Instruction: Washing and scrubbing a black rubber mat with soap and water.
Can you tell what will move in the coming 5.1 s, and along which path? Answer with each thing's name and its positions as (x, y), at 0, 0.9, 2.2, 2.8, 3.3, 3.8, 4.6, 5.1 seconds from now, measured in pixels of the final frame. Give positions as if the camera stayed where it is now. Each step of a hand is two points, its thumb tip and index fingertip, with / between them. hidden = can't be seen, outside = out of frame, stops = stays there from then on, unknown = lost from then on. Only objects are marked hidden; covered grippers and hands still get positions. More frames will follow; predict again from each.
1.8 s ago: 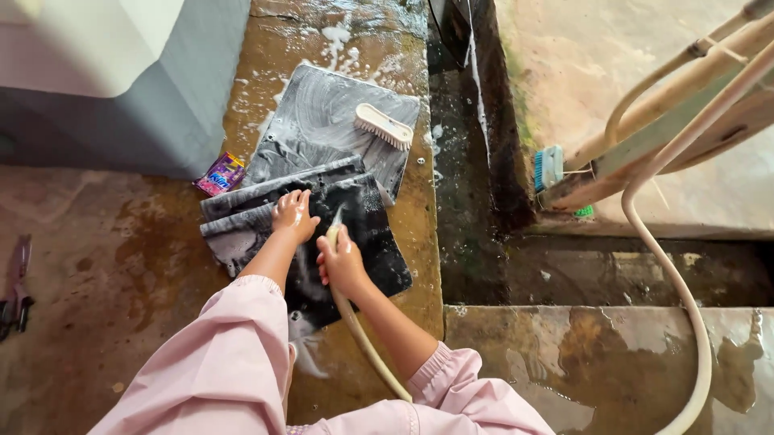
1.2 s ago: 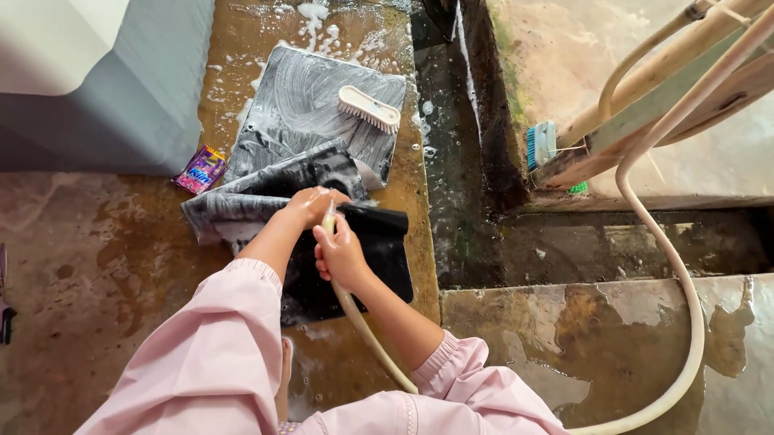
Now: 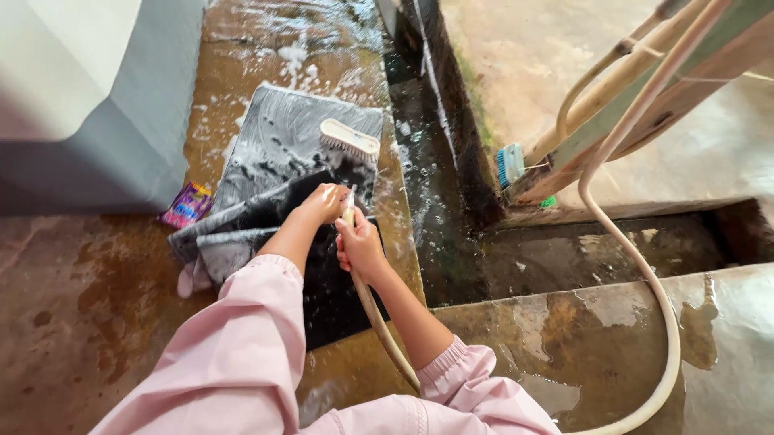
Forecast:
beige water hose: (377, 324) (398, 258) (411, 292) (416, 296) (403, 297) (408, 306) (401, 301) (409, 306)
white scrub brush: (350, 139) (358, 130) (418, 171) (420, 172) (412, 200) (403, 181) (407, 190) (394, 178)
left hand: (350, 204)/(345, 201) (364, 158)/(369, 145) (407, 193)/(410, 172) (403, 192)/(407, 167) (406, 214)/(416, 201) (381, 184)/(397, 165) (395, 194)/(406, 178) (373, 175)/(382, 168)
right hand: (337, 222)/(336, 207) (374, 185)/(378, 176) (399, 197)/(396, 195) (410, 209)/(407, 212) (388, 214)/(388, 206) (399, 221)/(397, 220) (380, 213)/(382, 204) (394, 223)/(400, 211)

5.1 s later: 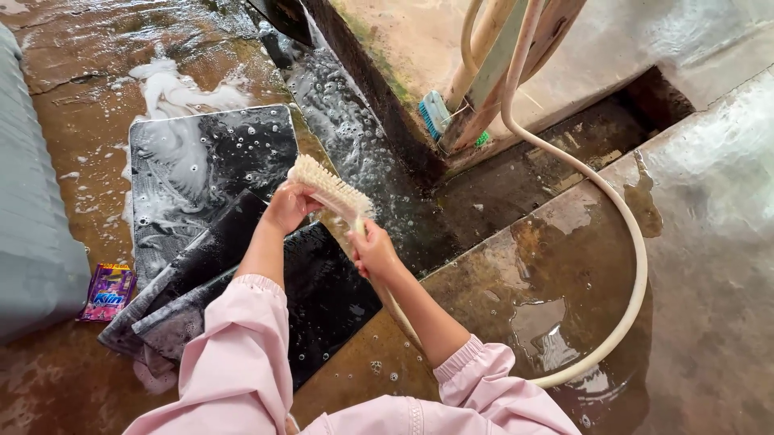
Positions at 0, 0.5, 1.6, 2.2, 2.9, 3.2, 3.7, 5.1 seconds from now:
black rubber mat: (230, 239) (230, 239) (230, 239) (230, 239) (247, 243) (246, 230) (234, 238) (239, 251)
beige water hose: (397, 314) (378, 321) (345, 340) (301, 377) (338, 362) (343, 351) (350, 345) (340, 377)
white scrub brush: (330, 188) (322, 194) (176, 275) outside stops
left hand: (310, 188)/(317, 177) (310, 182)/(324, 181) (200, 263)/(166, 267) (134, 336)/(112, 340) (244, 262)/(196, 234) (267, 259)/(257, 229) (239, 236)/(230, 225) (285, 337)/(287, 326)
right hand: (349, 235)/(352, 218) (319, 246)/(319, 235) (255, 267)/(258, 269) (189, 336)/(195, 341) (245, 296)/(238, 292) (264, 292)/(264, 294) (265, 283)/(261, 282) (266, 335)/(272, 343)

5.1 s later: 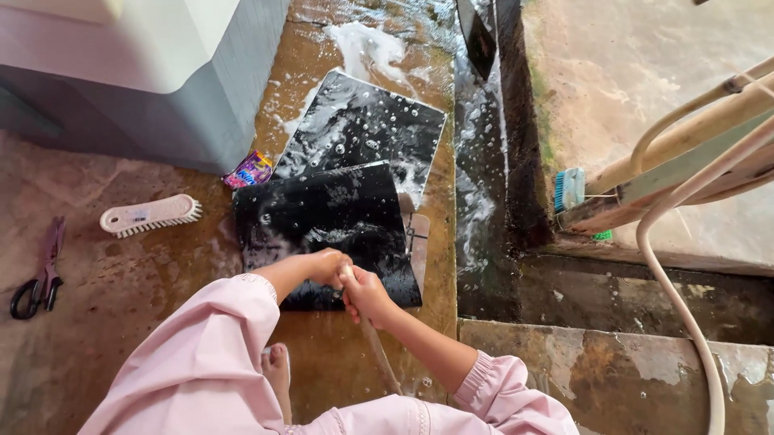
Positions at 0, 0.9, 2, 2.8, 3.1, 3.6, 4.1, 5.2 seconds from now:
black rubber mat: (342, 199) (322, 201) (335, 194) (345, 191) (339, 191) (335, 192) (338, 190) (328, 190)
beige water hose: (375, 347) (327, 356) (359, 336) (370, 339) (361, 350) (374, 355) (362, 355) (366, 330)
left hand: (338, 288)/(343, 280) (258, 269)/(233, 253) (351, 221)/(339, 192) (343, 235)/(345, 226) (330, 285)/(343, 254) (321, 295)/(348, 265) (315, 298)/(338, 265) (326, 274)/(324, 246)
right hand: (341, 274)/(340, 283) (258, 293)/(258, 301) (322, 251)/(321, 252) (337, 253)/(335, 253) (329, 272)/(329, 276) (352, 274)/(354, 278) (321, 279)/(322, 282) (327, 214)/(326, 218)

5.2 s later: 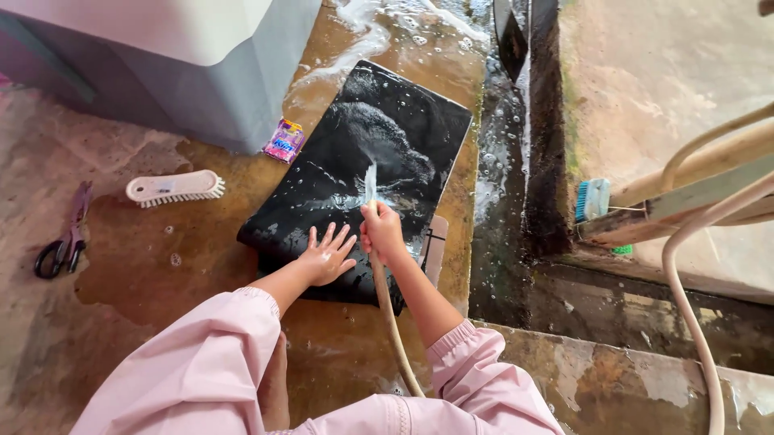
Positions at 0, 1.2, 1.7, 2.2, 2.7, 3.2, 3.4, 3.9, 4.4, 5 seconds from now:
beige water hose: (389, 323) (384, 304) (388, 298) (392, 303) (394, 302) (383, 306) (374, 307) (380, 307) (381, 302) (378, 309)
purple detergent sachet: (284, 140) (300, 142) (298, 164) (282, 177) (255, 165) (245, 164) (259, 164) (270, 164) (250, 167) (248, 155)
left hand: (353, 264)/(353, 237) (300, 183)/(300, 161) (302, 189)/(270, 177) (275, 191)/(269, 188) (249, 188)/(245, 183) (249, 181)/(222, 173) (264, 176)/(232, 172) (252, 169)/(249, 163) (237, 165)/(236, 165) (368, 210)/(368, 203)
right hand: (364, 205)/(362, 209) (367, 225)/(366, 226) (366, 220)/(366, 220) (368, 220)/(368, 224) (370, 220)/(371, 223) (347, 228)/(347, 231) (332, 231)/(332, 234) (342, 230)/(342, 234) (348, 229)/(346, 231) (338, 232)/(335, 231)

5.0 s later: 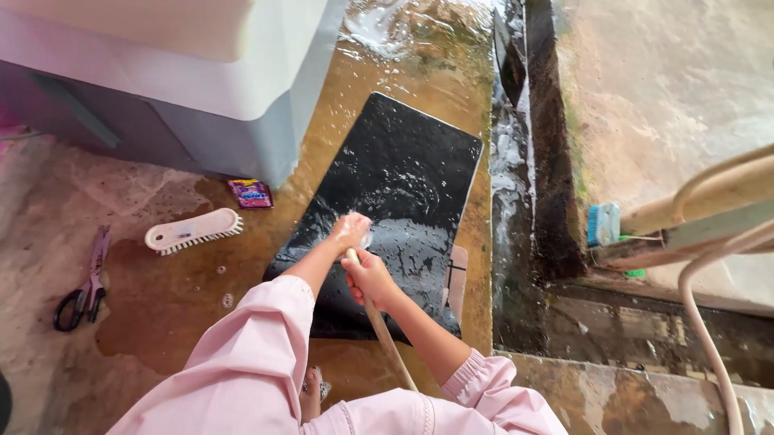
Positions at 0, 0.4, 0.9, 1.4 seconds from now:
beige water hose: (386, 340) (403, 339) (407, 343) (426, 345)
left hand: (367, 234)/(367, 226) (363, 327)/(382, 274) (396, 233)/(392, 211) (392, 252)/(394, 234)
right hand: (344, 262)/(340, 261) (384, 248)/(385, 249) (387, 245)/(388, 245) (418, 237)/(419, 232)

